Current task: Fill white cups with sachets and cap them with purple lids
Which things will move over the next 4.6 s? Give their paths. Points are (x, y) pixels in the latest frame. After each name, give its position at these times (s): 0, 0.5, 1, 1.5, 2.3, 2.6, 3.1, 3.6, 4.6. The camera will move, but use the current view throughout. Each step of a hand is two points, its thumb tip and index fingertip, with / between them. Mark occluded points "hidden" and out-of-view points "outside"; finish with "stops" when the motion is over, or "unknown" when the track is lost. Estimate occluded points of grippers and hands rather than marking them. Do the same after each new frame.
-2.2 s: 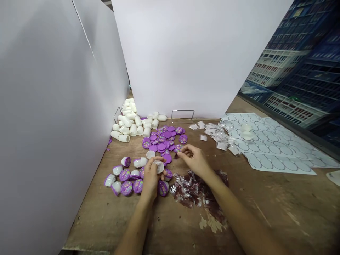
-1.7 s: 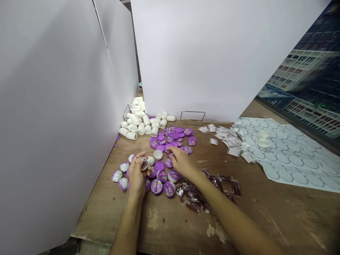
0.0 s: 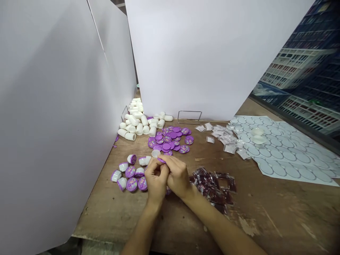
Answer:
white cup: (161, 165) (166, 165) (165, 168) (167, 163) (168, 164) (168, 162) (167, 166) stops
purple lid: (161, 161) (161, 156) (164, 160) (170, 156) (171, 161) (170, 158) (168, 162) (165, 162) (169, 162)
left hand: (167, 162)/(168, 166) (165, 159)/(164, 157) (162, 159)/(168, 157) (162, 158)/(163, 156) (171, 162)/(167, 158) (170, 159)/(168, 157) (165, 157)/(163, 160) (165, 158)/(168, 159) (173, 163)/(170, 159)
right hand: (163, 163)/(155, 154) (163, 165)/(154, 150) (161, 166)/(158, 149) (173, 153)/(165, 145) (167, 167)/(161, 154) (166, 163)/(162, 152) (164, 167)/(161, 154) (165, 169)/(162, 159) (171, 168)/(167, 162)

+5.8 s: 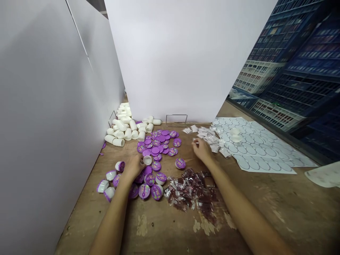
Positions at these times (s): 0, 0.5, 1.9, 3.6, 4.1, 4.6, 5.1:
white cup: (147, 160) (157, 153) (149, 176) (150, 173) (150, 172) (148, 173) (153, 164)
white sachet: (195, 141) (162, 148) hidden hidden hidden hidden hidden
purple lid: hidden hidden hidden (150, 172) (151, 170) (148, 169) (154, 160)
left hand: (145, 165)/(145, 157) (158, 159)/(159, 148) (148, 166)/(150, 162) (147, 165)/(150, 159) unknown
right hand: (191, 146)/(191, 146) (170, 147)/(167, 147) (154, 166)/(150, 169) (151, 177)/(146, 165) (156, 173)/(147, 165) (152, 178)/(142, 166) (157, 166)/(151, 157)

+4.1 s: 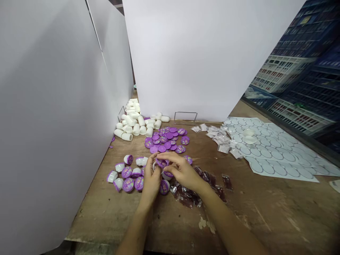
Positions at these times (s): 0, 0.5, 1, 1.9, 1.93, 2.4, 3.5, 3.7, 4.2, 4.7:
white cup: (160, 166) (158, 166) (163, 158) (194, 148) (193, 149) hidden (195, 156) stops
purple lid: (161, 163) (158, 162) (165, 154) (194, 145) (194, 147) hidden (195, 155) stops
white cup: hidden hidden hidden hidden hidden (150, 132) (138, 139) (132, 138) (134, 142) (154, 154)
white cup: hidden hidden hidden hidden hidden (155, 130) (143, 136) (150, 136) (156, 143) (156, 143)
right hand: (165, 167)/(157, 159) (161, 172)/(151, 159) (166, 161)/(161, 152) (192, 151)/(193, 147) (193, 152)/(194, 148) (178, 140)/(177, 137) (142, 134)/(142, 135) (147, 132)/(148, 128) (171, 131)/(170, 129) (219, 143)/(215, 141)

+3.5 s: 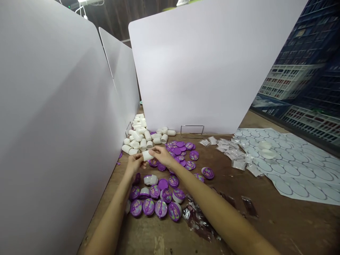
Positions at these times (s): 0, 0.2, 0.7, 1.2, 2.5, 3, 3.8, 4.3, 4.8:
white cup: (146, 156) (139, 155) (142, 159) (164, 173) (173, 194) (165, 199) (154, 187) (166, 185) (170, 182)
white cup: (150, 154) (157, 154) (163, 161) stops
white sachet: hidden hidden hidden (233, 156) (173, 194) hidden hidden hidden hidden
dark red sachet: (249, 206) (249, 206) (249, 206) (249, 206) (251, 203) (167, 201) (154, 188) hidden hidden
purple lid: hidden hidden hidden hidden hidden hidden (170, 166) (166, 182) (171, 179)
left hand: (147, 157)/(145, 158) (142, 157)/(142, 159) (142, 159)/(139, 160) (162, 169)/(165, 167) (177, 188)/(174, 187) (165, 189)/(165, 190) (158, 181)/(156, 180) (163, 177)/(166, 174) (171, 178)/(167, 167)
right hand: (150, 151)/(150, 151) (154, 149)/(155, 145) (178, 147)/(177, 144) (233, 158)/(227, 156) (252, 205)/(258, 211) (169, 195)/(163, 200) (170, 169)/(169, 170) (172, 189)/(165, 188) (177, 184)/(171, 182)

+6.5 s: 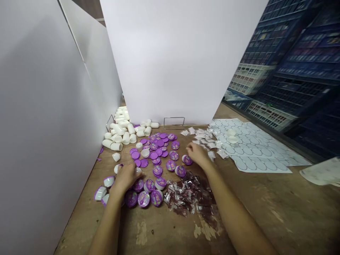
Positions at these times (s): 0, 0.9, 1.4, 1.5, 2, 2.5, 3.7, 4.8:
white cup: (116, 157) (116, 157) (116, 157) (116, 157) (116, 157) (116, 157) (116, 157) (163, 173)
white cup: (138, 171) (164, 169) (165, 169) (166, 173) (155, 181) (144, 175) (155, 167) hidden
dark red sachet: hidden hidden (207, 184) (204, 173) (156, 180) (145, 175) hidden hidden
purple lid: hidden hidden hidden hidden hidden (153, 157) (156, 163) hidden
white sachet: (211, 161) (211, 161) (211, 161) (211, 161) (211, 161) (211, 161) (211, 161) (176, 167)
left hand: (143, 173)/(138, 171) (164, 161)/(166, 162) (169, 163)/(167, 162) (172, 167)/(169, 165) (159, 174)/(156, 168) (149, 170)/(144, 164) (159, 169)/(155, 165) (157, 162)/(163, 166)
right hand: (188, 150)/(186, 150) (182, 166)/(177, 166) (207, 177)/(209, 179) (206, 169)/(207, 171) (165, 163)/(156, 162) (156, 158)/(150, 154) (157, 171)/(150, 157) (180, 166)/(179, 168)

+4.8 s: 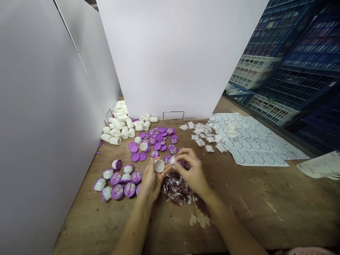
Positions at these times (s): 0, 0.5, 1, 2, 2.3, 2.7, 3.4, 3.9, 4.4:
white cup: (159, 166) (150, 169) (149, 172) (145, 168) (146, 166) (149, 163) (153, 161) (194, 146) (192, 153)
white sachet: (173, 160) (151, 169) hidden hidden hidden hidden hidden hidden hidden
dark red sachet: hidden (184, 176) (150, 171) hidden hidden hidden hidden hidden hidden
purple lid: hidden hidden hidden (146, 165) (148, 162) (152, 160) (155, 157) (197, 144) (193, 151)
left hand: (154, 155)/(160, 159) (147, 161)/(151, 161) (152, 166)/(153, 165) (138, 161)/(143, 155) (145, 164)/(145, 154) (151, 162)/(148, 156) (155, 162)/(151, 159) (151, 150)/(146, 141) (154, 151)/(148, 148)
right hand: (176, 160)/(176, 161) (186, 178)/(187, 178) (150, 170)/(148, 174) (147, 170)/(141, 159) (150, 172)/(143, 159) (152, 165)/(146, 155) (155, 164)/(145, 151) (190, 148)/(192, 140) (210, 149)/(209, 149)

